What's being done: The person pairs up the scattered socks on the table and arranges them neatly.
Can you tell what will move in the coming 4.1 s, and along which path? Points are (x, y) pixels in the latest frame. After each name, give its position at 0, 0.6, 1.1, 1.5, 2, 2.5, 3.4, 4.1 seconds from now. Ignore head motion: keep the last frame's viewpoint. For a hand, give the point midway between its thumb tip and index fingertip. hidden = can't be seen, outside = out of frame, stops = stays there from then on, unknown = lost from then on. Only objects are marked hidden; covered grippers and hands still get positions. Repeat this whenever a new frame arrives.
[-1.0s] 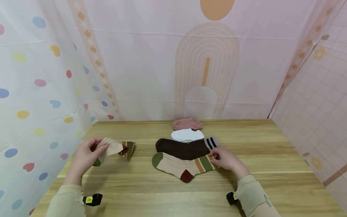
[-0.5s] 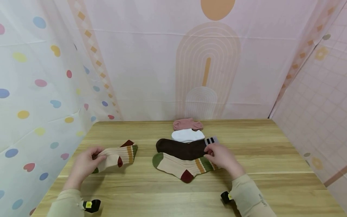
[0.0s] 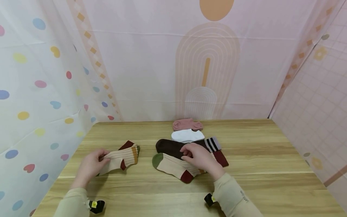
beige striped sock with green toe and maroon heel: (119, 158) (122, 158) (122, 161) (125, 161) (130, 164) (136, 175) (129, 177) (127, 169)
left hand: (103, 157) (104, 159) (104, 161) (107, 162) (115, 165) (122, 174) (115, 173) (106, 164)
right hand: (174, 154) (156, 156) (146, 155) (141, 154) (134, 153) (130, 157) (139, 162) (140, 156)

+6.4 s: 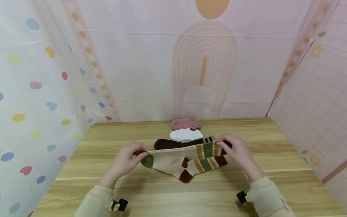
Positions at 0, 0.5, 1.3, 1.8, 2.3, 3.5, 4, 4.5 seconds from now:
beige striped sock with green toe and maroon heel: (179, 157) (183, 160) (184, 165) (185, 163) (185, 162) (189, 162) (188, 162) hidden
left hand: (140, 153) (144, 155) (145, 159) (148, 157) (150, 153) (176, 170) (179, 176) unknown
right hand: (208, 142) (209, 149) (209, 156) (206, 152) (205, 151) stops

